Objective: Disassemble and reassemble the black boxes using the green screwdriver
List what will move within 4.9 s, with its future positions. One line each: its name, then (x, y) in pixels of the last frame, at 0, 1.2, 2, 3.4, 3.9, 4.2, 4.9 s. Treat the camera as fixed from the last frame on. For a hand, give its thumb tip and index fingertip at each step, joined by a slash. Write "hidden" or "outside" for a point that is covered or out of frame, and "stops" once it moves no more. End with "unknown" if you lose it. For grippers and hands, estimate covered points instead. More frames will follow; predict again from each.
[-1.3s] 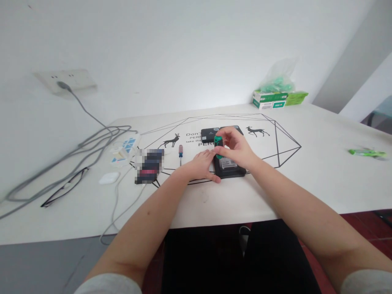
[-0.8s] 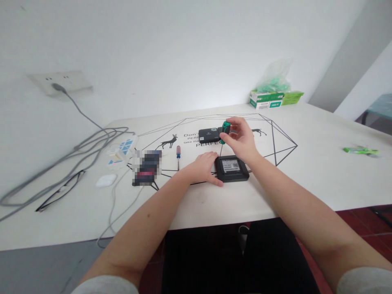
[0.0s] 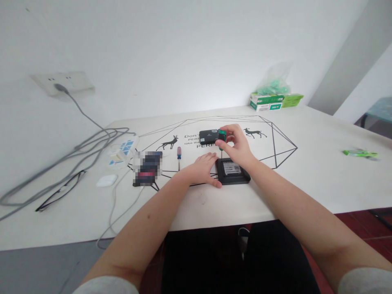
green-handled screwdriver: (222, 141) (228, 140) (226, 140) (241, 134) (236, 145) stops
black square box: (233, 171) (233, 171) (233, 170) (235, 170) (208, 139) (188, 142) (186, 141)
left hand: (224, 188)/(219, 158) (225, 187)/(220, 159) (224, 186)/(220, 158) (235, 188)/(234, 158) (211, 143)/(205, 139) (178, 136)/(192, 139) (187, 143)/(181, 139)
right hand: (217, 141)/(221, 131) (218, 139)/(229, 131) (217, 141)/(225, 132) (237, 138)/(236, 133) (235, 148)/(234, 143) stops

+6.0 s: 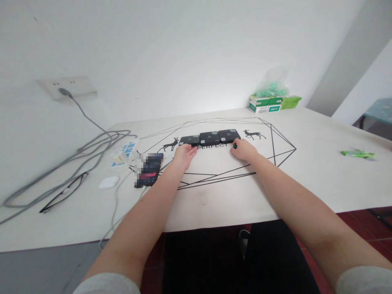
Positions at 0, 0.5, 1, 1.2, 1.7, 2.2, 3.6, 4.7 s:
green-handled screwdriver: (235, 146) (235, 146) (235, 146) (235, 146) (238, 145) (249, 148) (249, 148) hidden
black square box: (209, 138) (209, 138) (209, 138) (209, 138) (209, 138) (209, 138) (206, 155) (217, 157)
left hand: (192, 146)/(189, 143) (188, 145)/(189, 143) (184, 145)/(188, 143) (182, 148)/(181, 146) (179, 154)/(178, 152) (205, 155)/(196, 142) (201, 147)/(201, 142) (217, 174)/(215, 144)
right hand: (233, 149)/(233, 146) (233, 149)/(233, 146) (233, 149)/(233, 146) (233, 149)/(233, 145) (238, 148)/(236, 143) (220, 150)/(220, 141) (204, 152)/(209, 146) (221, 151)/(216, 145)

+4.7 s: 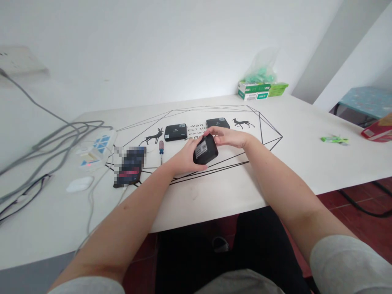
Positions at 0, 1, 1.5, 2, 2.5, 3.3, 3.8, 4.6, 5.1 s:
black square box: (206, 150) (209, 160) stops
left hand: (206, 167)/(203, 135) (209, 174)/(212, 150) stops
right hand: (209, 143)/(204, 137) (207, 127)/(210, 112) (203, 130)/(208, 119) unknown

